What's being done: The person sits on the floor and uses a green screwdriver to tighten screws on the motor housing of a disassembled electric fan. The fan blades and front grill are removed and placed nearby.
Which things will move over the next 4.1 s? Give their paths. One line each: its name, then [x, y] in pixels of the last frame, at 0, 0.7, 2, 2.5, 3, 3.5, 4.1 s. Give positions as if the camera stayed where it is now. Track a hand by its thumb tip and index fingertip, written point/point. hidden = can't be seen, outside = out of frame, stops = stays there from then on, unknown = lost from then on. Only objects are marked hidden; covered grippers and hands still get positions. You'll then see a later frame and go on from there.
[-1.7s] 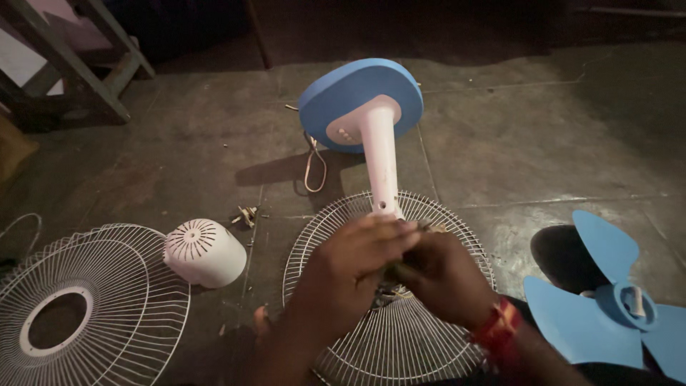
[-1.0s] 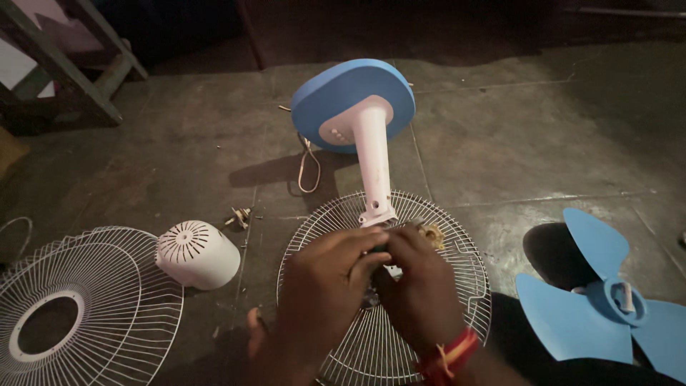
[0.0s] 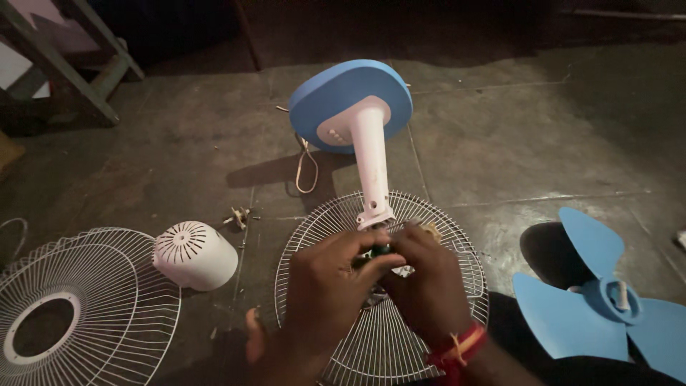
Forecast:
left hand: [400, 265]/[383, 239] [387, 258]/[404, 235] [378, 267]/[403, 235] [395, 256]/[400, 238] [391, 257]/[384, 229] [403, 247]/[400, 250] [371, 168]/[388, 150]
right hand: [372, 270]/[378, 241] [387, 264]/[379, 243] [381, 265]/[372, 252] [371, 269]/[378, 249] [374, 273]/[368, 230] [439, 224]/[394, 213] [396, 210]/[401, 170]

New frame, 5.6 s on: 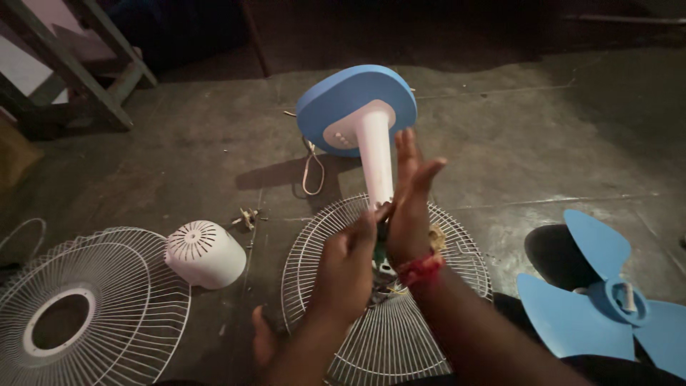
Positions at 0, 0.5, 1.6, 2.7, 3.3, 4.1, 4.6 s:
green-handled screwdriver: [381, 244] [384, 234] [414, 216] [439, 211] [441, 208] [436, 209] [436, 205]
left hand: [372, 211]/[390, 204] [348, 199]/[377, 174] [356, 253]/[354, 242] [385, 278]/[370, 279] [363, 270]/[360, 268] [377, 281]/[373, 285] [380, 277]/[366, 281]
right hand: [443, 166]/[405, 130] [442, 194]/[408, 153] [409, 228]/[401, 241] [430, 217]/[418, 232] [434, 216]/[421, 230] [429, 214]/[420, 230] [431, 211]/[422, 229]

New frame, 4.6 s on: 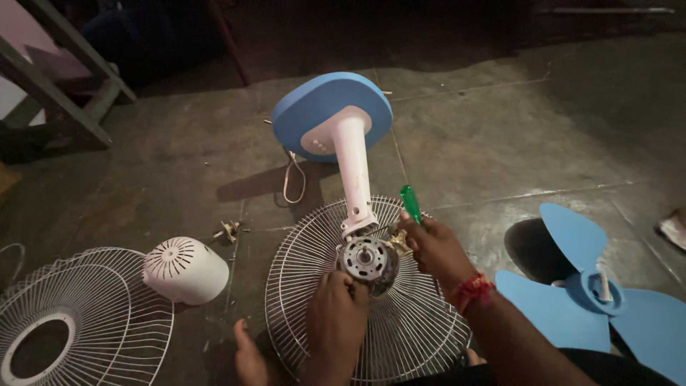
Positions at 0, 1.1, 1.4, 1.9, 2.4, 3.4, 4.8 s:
green-handled screwdriver: [413, 210] [409, 215] [408, 216] [409, 215] [408, 217] [404, 217] [400, 222]
right hand: [407, 217]/[400, 235] [402, 221]/[393, 234] [399, 222]/[394, 237] [402, 219]/[395, 235] [400, 220]/[393, 236] [389, 229]/[394, 238] [391, 227]/[398, 242]

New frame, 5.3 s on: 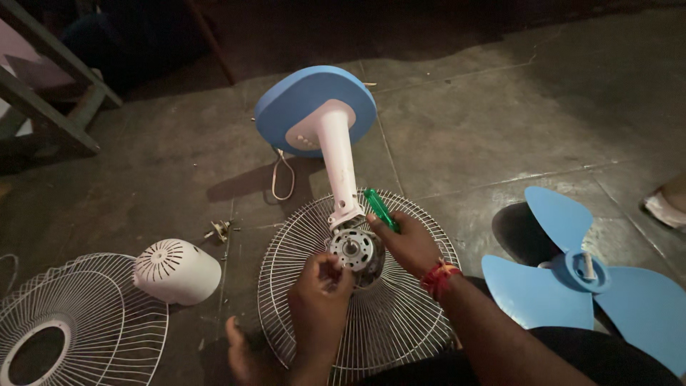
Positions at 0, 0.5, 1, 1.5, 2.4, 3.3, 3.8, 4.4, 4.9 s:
green-handled screwdriver: [383, 212] [351, 237] [342, 260] [354, 251] [476, 240] [474, 241] [459, 207] [413, 214] [396, 205]
long metal screw: [333, 269] [312, 263] [301, 268] hidden hidden hidden [428, 244] stops
left hand: [346, 271]/[336, 260] [313, 270]/[318, 261] [327, 279]/[332, 273] [332, 277]/[339, 271] [327, 273]/[334, 265] [326, 277]/[333, 270] [312, 262]/[313, 260] [375, 276]/[342, 234] [340, 275]/[327, 226]
right hand: [372, 218]/[382, 235] [347, 259]/[351, 261] [341, 280]/[341, 278] [343, 267]/[339, 267] [474, 252]/[487, 253] [478, 252]/[493, 254] [459, 232]/[458, 224] [407, 229]/[423, 233] [387, 213]/[380, 214]

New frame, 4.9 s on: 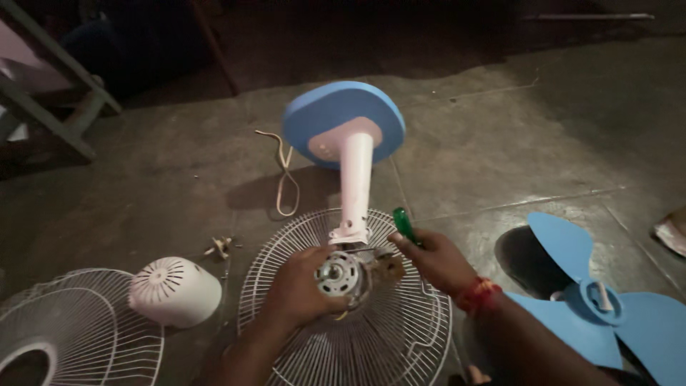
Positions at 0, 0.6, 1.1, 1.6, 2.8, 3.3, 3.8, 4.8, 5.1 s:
green-handled screwdriver: [406, 228] [399, 235] [390, 269] hidden hidden hidden hidden [362, 270] hidden
blue and white fan body with motor and rear grill: [354, 216] [359, 222] [332, 225] [332, 225] [332, 225] [332, 225] [332, 225] [332, 225] [339, 228]
left hand: [349, 303]/[335, 249] [348, 288]/[352, 252] [337, 321]/[330, 315] [337, 302]/[325, 281] [362, 295]/[361, 297] [354, 279]/[349, 271] [358, 275]/[355, 273] [363, 296]/[357, 283] [353, 301]/[361, 301]
right hand: [397, 237]/[389, 237] [389, 234]/[379, 252] [399, 244]/[388, 279] [355, 270]/[359, 285] [331, 241]/[337, 275] [291, 233]/[314, 263] [318, 216]/[337, 240] [355, 190]/[363, 228] [378, 209]/[392, 244]

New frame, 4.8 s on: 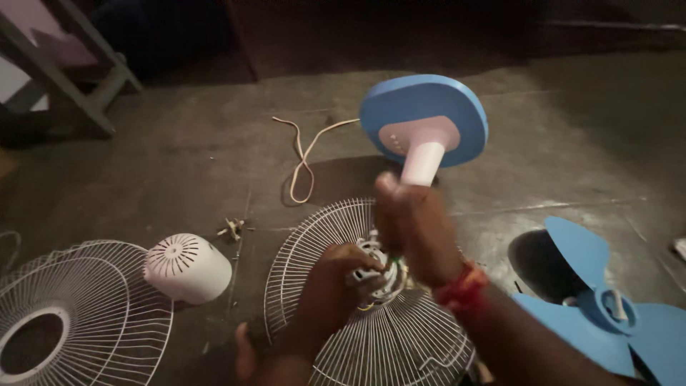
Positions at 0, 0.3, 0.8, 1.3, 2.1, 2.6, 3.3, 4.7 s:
blue and white fan body with motor and rear grill: [407, 209] [401, 210] [417, 207] [421, 207] [433, 207] [430, 213] [395, 212] [393, 208]
left hand: [383, 285]/[377, 271] [372, 290]/[380, 290] [389, 288]/[384, 281] [363, 292]/[369, 279] [373, 291]/[389, 273] [372, 324]/[369, 286] [364, 302]/[363, 298] [359, 298]/[347, 306]
right hand: [392, 177]/[397, 215] [414, 198]/[425, 233] [426, 216]/[444, 243] [421, 219]/[438, 243] [410, 233]/[422, 248] [418, 218]/[416, 241] [409, 207]/[407, 242] [384, 225]/[389, 253]

